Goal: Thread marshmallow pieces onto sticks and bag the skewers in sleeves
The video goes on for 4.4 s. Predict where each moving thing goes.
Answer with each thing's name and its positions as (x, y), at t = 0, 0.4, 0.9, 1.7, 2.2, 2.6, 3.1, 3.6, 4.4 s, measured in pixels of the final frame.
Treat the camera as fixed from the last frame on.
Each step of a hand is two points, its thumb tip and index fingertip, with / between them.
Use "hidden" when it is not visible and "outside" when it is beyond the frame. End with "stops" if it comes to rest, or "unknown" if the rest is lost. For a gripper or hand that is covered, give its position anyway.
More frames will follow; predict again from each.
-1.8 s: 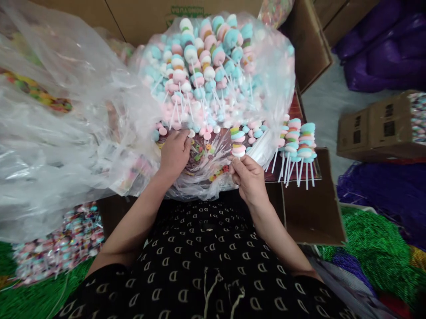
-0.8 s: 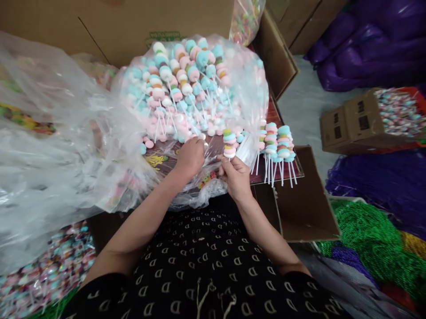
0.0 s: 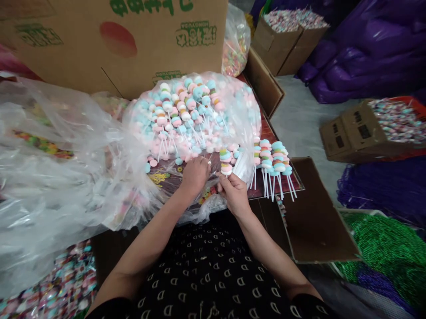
marshmallow skewer: (226, 164) (224, 162) (224, 164) (214, 166) (216, 165) (206, 188) (207, 189) (206, 191) (197, 188)
white marshmallow piece: (208, 162) (208, 172) (203, 176) (206, 182) (201, 180) (195, 173) (196, 175) (197, 177) (189, 174)
left hand: (207, 165)/(209, 167) (208, 171)/(209, 171) (202, 172)/(205, 175) (209, 185)/(210, 191) (203, 181)/(207, 179) (196, 174)/(199, 168) (197, 178)/(196, 168) (195, 180)/(199, 172) (182, 171)/(190, 166)
right hand: (219, 174)/(215, 176) (213, 173)/(213, 175) (210, 179)/(212, 178) (206, 182)/(208, 182) (208, 181)/(209, 184) (211, 205)/(211, 217) (211, 207)/(220, 220) (208, 203)/(203, 210) (196, 201)/(200, 212)

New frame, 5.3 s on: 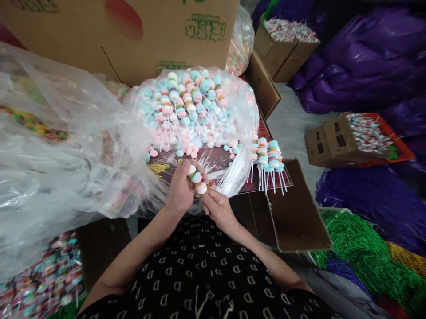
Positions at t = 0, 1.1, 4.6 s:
marshmallow skewer: (198, 182) (248, 156) (248, 156)
white marshmallow piece: (192, 170) (246, 142) (246, 142)
left hand: (189, 158)/(194, 166) (196, 166)/(195, 159) (211, 166)/(216, 149)
right hand: (201, 190)/(197, 201) (245, 181)/(234, 182) (186, 166)/(188, 159)

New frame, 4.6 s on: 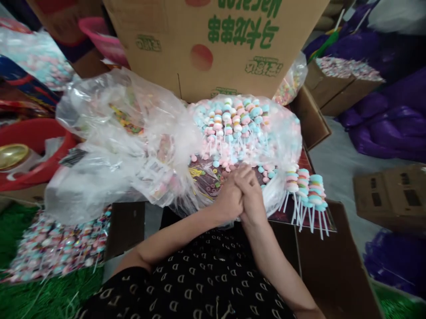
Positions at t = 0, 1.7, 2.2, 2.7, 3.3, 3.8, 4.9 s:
large clear plastic bag: (123, 142) (123, 142) (123, 142) (126, 143) (114, 140) (119, 141) (107, 128)
left hand: (249, 182)/(257, 167) (252, 206)/(268, 196) (171, 166)/(175, 159) (165, 170)/(172, 160) (162, 162)/(165, 156) (166, 169)/(169, 166) (144, 146)/(144, 142)

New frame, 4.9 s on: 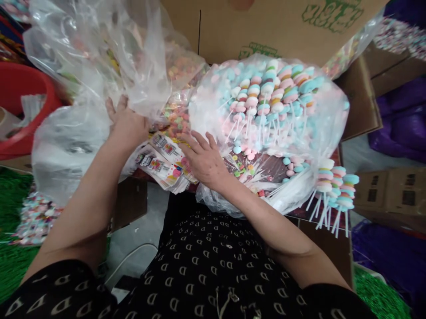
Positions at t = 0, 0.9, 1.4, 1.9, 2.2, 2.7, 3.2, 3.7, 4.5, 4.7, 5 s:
large clear plastic bag: (100, 89) (108, 107) stops
printed clear sleeve: hidden hidden hidden hidden hidden (180, 160) (230, 169) (254, 175) (277, 189) (279, 190) (269, 178)
left hand: (151, 119)/(151, 113) (182, 139)/(187, 135) (190, 164)/(195, 157) (190, 158)/(190, 161) (184, 149)/(189, 144) (182, 146)/(182, 150) (228, 175)/(226, 169) (248, 183)/(233, 184) (268, 187)/(254, 193) (266, 184)/(260, 186) (267, 175)/(258, 173)
right hand: (192, 155)/(179, 145) (203, 157)/(193, 146) (220, 171)/(210, 163) (219, 172)/(207, 166) (211, 175)/(199, 171) (212, 176)/(201, 172) (236, 170)/(236, 178) (268, 183)/(259, 182) (301, 191)/(284, 207) (322, 198)/(303, 197) (318, 201)/(313, 199)

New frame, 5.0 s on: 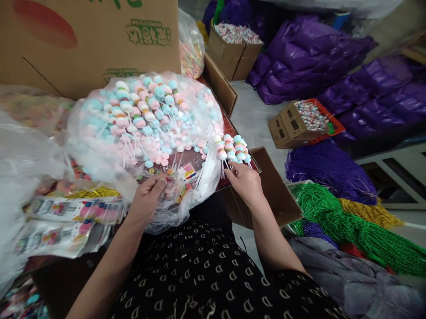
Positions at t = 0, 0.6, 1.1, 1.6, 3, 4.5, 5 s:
marshmallow skewer: (221, 151) (221, 164) (207, 178) (203, 184) (177, 180) (171, 182) (169, 180)
white marshmallow piece: (218, 140) (209, 154) (192, 175) (188, 186) (161, 174) hidden (155, 170)
printed clear sleeve: (174, 178) (164, 183) (164, 185) (171, 188) (141, 171) (134, 161) (130, 158)
left hand: (167, 178)/(167, 179) (156, 184)/(160, 185) (157, 186)/(162, 186) (167, 188)/(170, 187) (137, 163)/(140, 145) (153, 165)/(160, 162) (132, 191)/(152, 156)
right hand: (227, 169)/(226, 169) (231, 175)/(227, 173) (227, 180)/(221, 181) (225, 181)/(221, 182) (198, 191)/(196, 190) (186, 197)/(183, 193) (184, 192)/(180, 190)

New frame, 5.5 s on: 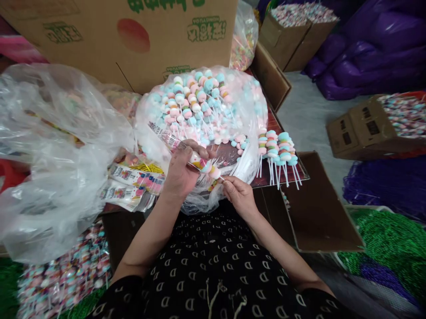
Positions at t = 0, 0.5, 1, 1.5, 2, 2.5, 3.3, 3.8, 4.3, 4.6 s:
marshmallow skewer: (208, 167) (207, 170) (206, 168) (205, 167) (204, 172) (200, 168) (200, 165) (192, 159) (196, 166) (197, 162)
white marshmallow piece: (195, 156) (195, 156) (195, 157) (192, 159) hidden hidden (186, 157) stops
printed clear sleeve: (176, 144) (184, 145) (181, 140) (176, 149) (175, 152) (174, 144) (170, 148) (165, 141) (166, 149) (169, 145)
left hand: (193, 143)/(194, 147) (204, 146)/(203, 156) (203, 150)/(207, 150) (184, 149)/(192, 140) (197, 149)/(200, 152) (204, 153)/(205, 155) (183, 137)/(189, 138) (186, 141)/(190, 136) (186, 143)/(192, 149) (181, 140)/(191, 137)
right hand: (224, 181)/(217, 183) (221, 184)/(217, 184) (219, 181)/(215, 181) (220, 181)/(214, 180) (218, 184)/(213, 186) (214, 185)/(209, 182) (222, 183)/(215, 179) (207, 179)/(199, 177) (206, 180)/(200, 174) (208, 178)/(202, 174)

